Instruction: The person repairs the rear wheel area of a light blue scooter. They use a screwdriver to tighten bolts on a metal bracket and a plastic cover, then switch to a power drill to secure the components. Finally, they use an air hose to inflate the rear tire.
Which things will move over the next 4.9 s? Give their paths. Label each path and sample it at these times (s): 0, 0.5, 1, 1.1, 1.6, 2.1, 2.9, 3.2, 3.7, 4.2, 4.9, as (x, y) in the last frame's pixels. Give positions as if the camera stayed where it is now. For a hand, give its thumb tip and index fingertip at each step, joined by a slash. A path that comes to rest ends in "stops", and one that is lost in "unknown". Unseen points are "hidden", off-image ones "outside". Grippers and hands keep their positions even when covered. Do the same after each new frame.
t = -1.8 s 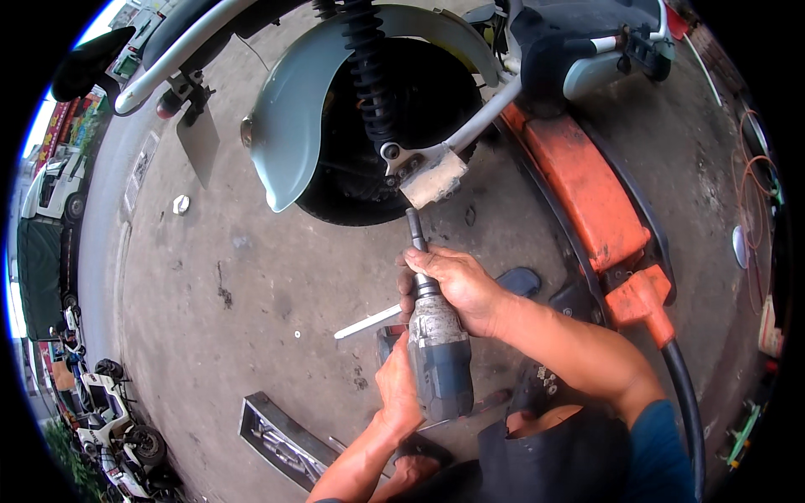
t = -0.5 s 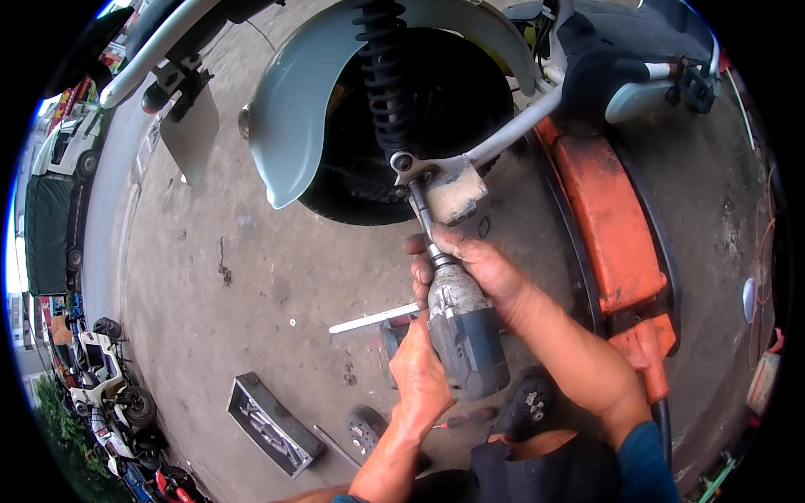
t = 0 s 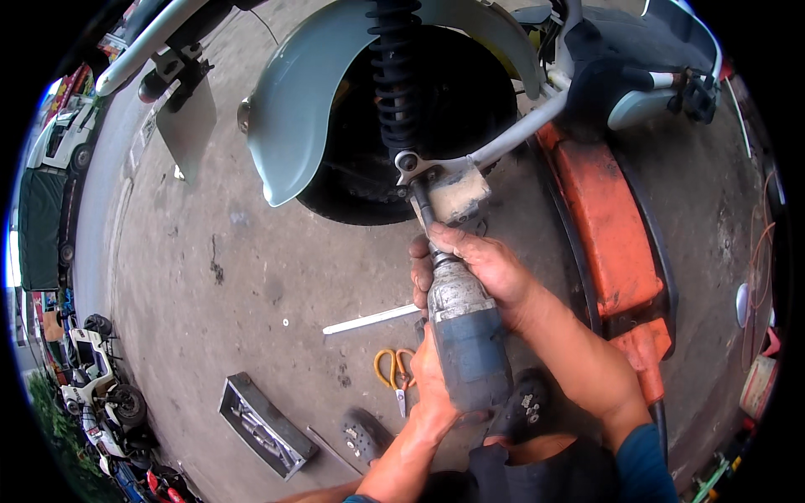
cordless impact wrench: (464, 327) (477, 322) (452, 313) (449, 304) (446, 297) (446, 324) (244, 421) (249, 381) (264, 375) stops
left hand: (469, 347)/(461, 335) (464, 337)/(463, 329) (441, 345)/(454, 348) (439, 342)/(452, 343) (480, 347)/(469, 327) (478, 353)/(457, 326) (312, 390)/(299, 379) (274, 382)/(257, 369) (304, 394)/(293, 377) outside (348, 452)/(345, 448)
right hand: (441, 224)/(417, 251) (464, 218)/(431, 250) (447, 226)/(407, 256) (445, 220)/(409, 249) (437, 212)/(411, 243) (435, 215)/(405, 247) (418, 187)/(408, 198) (404, 219)/(409, 216) (412, 333)/(424, 320) (415, 390)/(415, 374) (472, 316)/(482, 308)

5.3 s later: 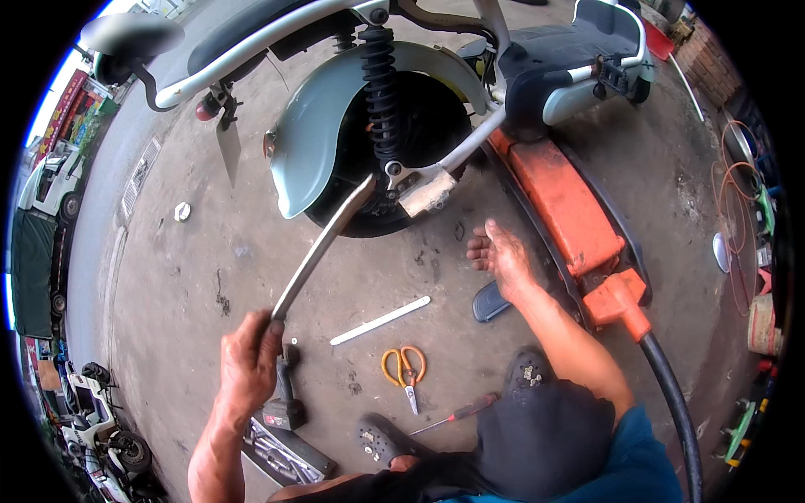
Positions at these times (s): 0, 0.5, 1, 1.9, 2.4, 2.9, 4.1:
long flat steel pry bar: (317, 251) (109, 118) (418, 212) (124, 16) (421, 161) (314, 41) hidden
left hand: (277, 324)/(276, 319) (266, 155)/(285, 159) (359, 219)/(359, 230) (245, 37)/(266, 62) (343, 169)/(349, 175) (345, 140)/(349, 158) (345, 470)/(342, 468)
right hand: (492, 221)/(478, 232) (510, 254)/(499, 263) (493, 263)/(482, 272) (483, 274)/(474, 286) (472, 275)/(464, 286) (467, 297)/(462, 307) (479, 315)/(486, 316)

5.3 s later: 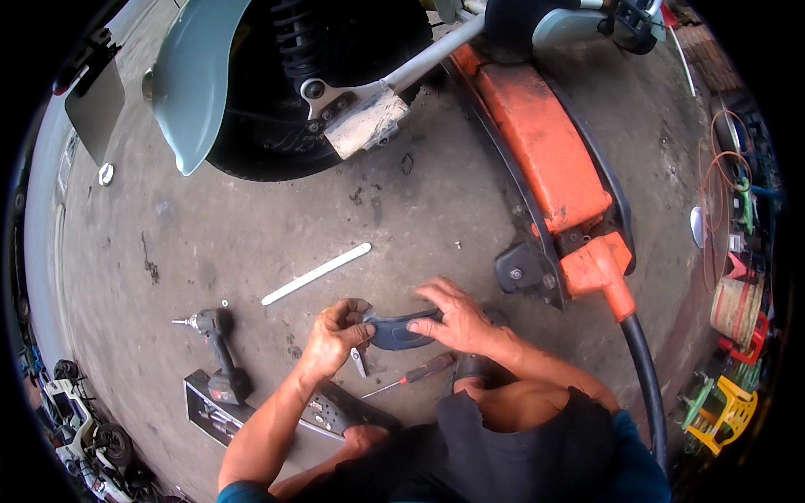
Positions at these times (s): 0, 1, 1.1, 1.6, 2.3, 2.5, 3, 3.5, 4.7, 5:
dark oval plastic cover: (401, 329) (401, 213) (391, 177) (383, 163) (373, 121) (380, 126) (385, 134) stops
red and black screwdriver: (405, 380) (405, 380) (405, 380) (405, 380) (405, 380) (405, 380) (405, 380) (405, 380) (405, 380) (385, 382)
small metal screw: (458, 245) (458, 245) (458, 245) (458, 245) (458, 245) (458, 245) (458, 245) (455, 245) (433, 294) (395, 323)
left hand: (375, 331)/(370, 310) (338, 225)/(337, 213) (325, 195)/(328, 186) (313, 175)/(317, 173) (314, 134)/(319, 139) (327, 140)/(335, 145) (346, 277)/(345, 276) (324, 320)/(318, 314) (370, 401)/(368, 397) (343, 414)/(341, 409)
right hand: (416, 327)/(424, 292) (452, 221)/(436, 224) (441, 174)/(431, 191) (423, 158)/(418, 177) (405, 98)/(409, 131) (429, 110)/(426, 139) (477, 263)/(479, 252) (457, 251)/(455, 240) (426, 302)/(431, 298) (388, 328)/(389, 325)

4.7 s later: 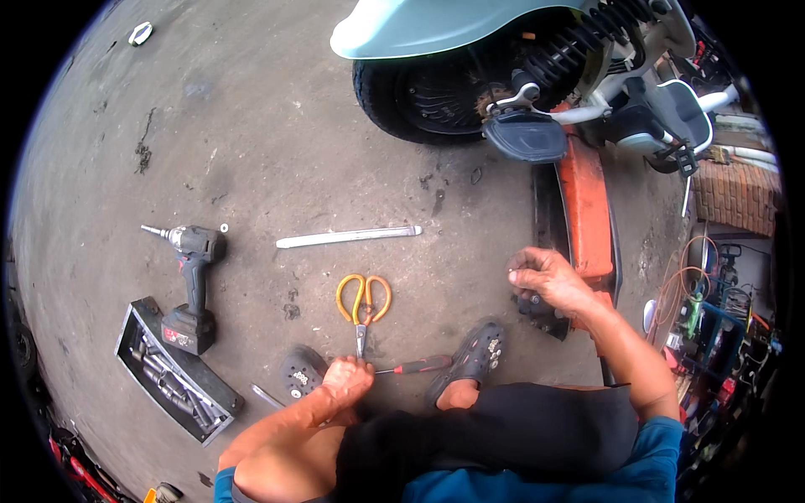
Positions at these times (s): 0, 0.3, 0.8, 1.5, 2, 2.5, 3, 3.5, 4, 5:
red and black screwdriver: (399, 368) (403, 358) (472, 291) (504, 306) (520, 295) (519, 294) (515, 297) (527, 287) (529, 288) (535, 251)
small metal screw: (512, 273) (456, 292) (483, 282) (528, 265) (494, 168) (508, 192) (518, 213) (533, 205) (537, 191) (545, 164)
left hand: (361, 379)/(358, 374) (366, 380)/(369, 373) (511, 276)/(506, 263) (537, 275)/(535, 258) (504, 174)/(495, 167) (520, 198)/(511, 193) (522, 210)/(520, 211) (536, 203)/(536, 206) (531, 203)/(529, 200) (545, 170)/(547, 174)
right hand: (511, 276)/(512, 275) (458, 293)/(452, 292) (520, 246)/(500, 245) (552, 263)/(531, 265) (539, 318)/(542, 293) (535, 315)/(535, 296) (534, 318)/(536, 299) (550, 309)/(551, 292) (554, 311)/(550, 294) (559, 283)/(549, 269)

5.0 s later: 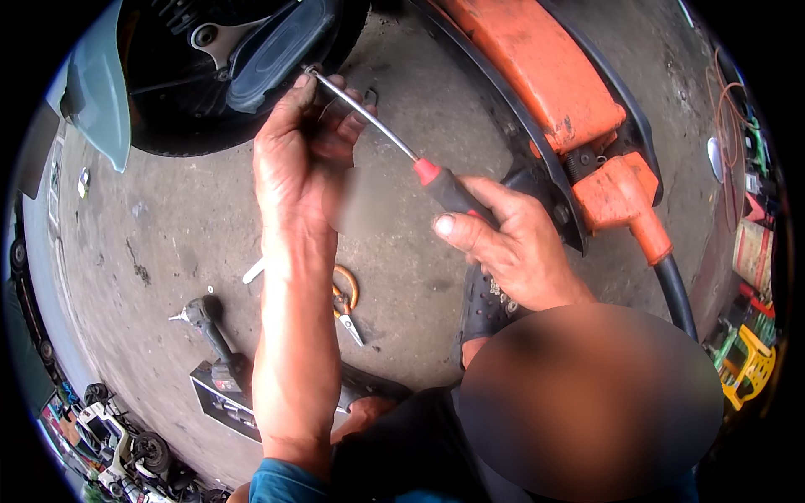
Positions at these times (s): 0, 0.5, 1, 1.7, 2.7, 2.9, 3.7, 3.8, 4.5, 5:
red and black screwdriver: (426, 171) (422, 175) (413, 168) (406, 185) (383, 213) (388, 211) (382, 217) (384, 211) (382, 217) (392, 203)
small metal screw: (308, 69) (305, 72) (293, 69) (282, 92) (263, 119) (266, 116) (272, 113) (273, 109) stops
left hand: (298, 82)/(314, 80) (293, 87)/(313, 78) (281, 81)/(308, 73) (335, 110)/(369, 116) (307, 133)/(338, 131) (315, 129)/(342, 134) (315, 123)/(334, 131) (310, 125)/(330, 130) (342, 148)/(358, 159) (351, 142)/(362, 167)
right hand: (437, 227)/(443, 195) (432, 232)/(446, 186) (446, 205)/(429, 219) (441, 266)/(464, 201) (482, 271)/(427, 269) (444, 312)/(461, 238) (407, 323)/(456, 248) (458, 286)/(448, 263) (424, 343)/(469, 242) (435, 329)/(487, 247)

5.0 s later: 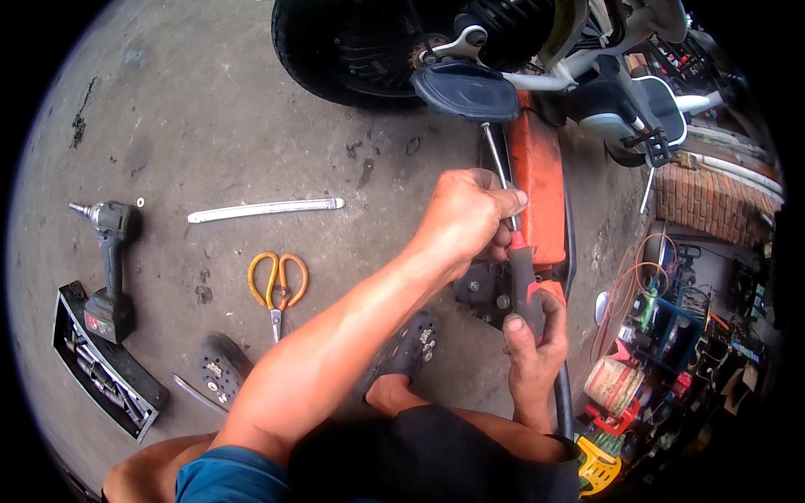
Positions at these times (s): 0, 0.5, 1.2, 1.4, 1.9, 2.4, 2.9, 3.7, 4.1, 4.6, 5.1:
red and black screwdriver: (517, 240) (526, 237) (521, 236) (511, 240) (512, 237) (517, 236) (522, 230) (514, 233) (520, 230) (523, 226) (529, 224)
left hand: (523, 194)/(515, 210) (520, 177)/(516, 195) (521, 184)/(514, 203) (521, 184)/(504, 202) (525, 200)/(517, 216) (522, 193)/(511, 211) (521, 184)/(518, 199) (513, 184)/(510, 197) (526, 195)/(515, 210) (524, 190)/(513, 205) (530, 180)/(514, 193)
right hand: (533, 320)/(528, 291) (582, 307)/(518, 300) (540, 316)/(535, 286) (559, 330)/(520, 296) (540, 332)/(539, 285) (557, 315)/(541, 285) (581, 297)/(519, 297) (551, 310)/(527, 297) (507, 318)/(546, 289) (529, 315)/(546, 287) (547, 305)/(537, 283)

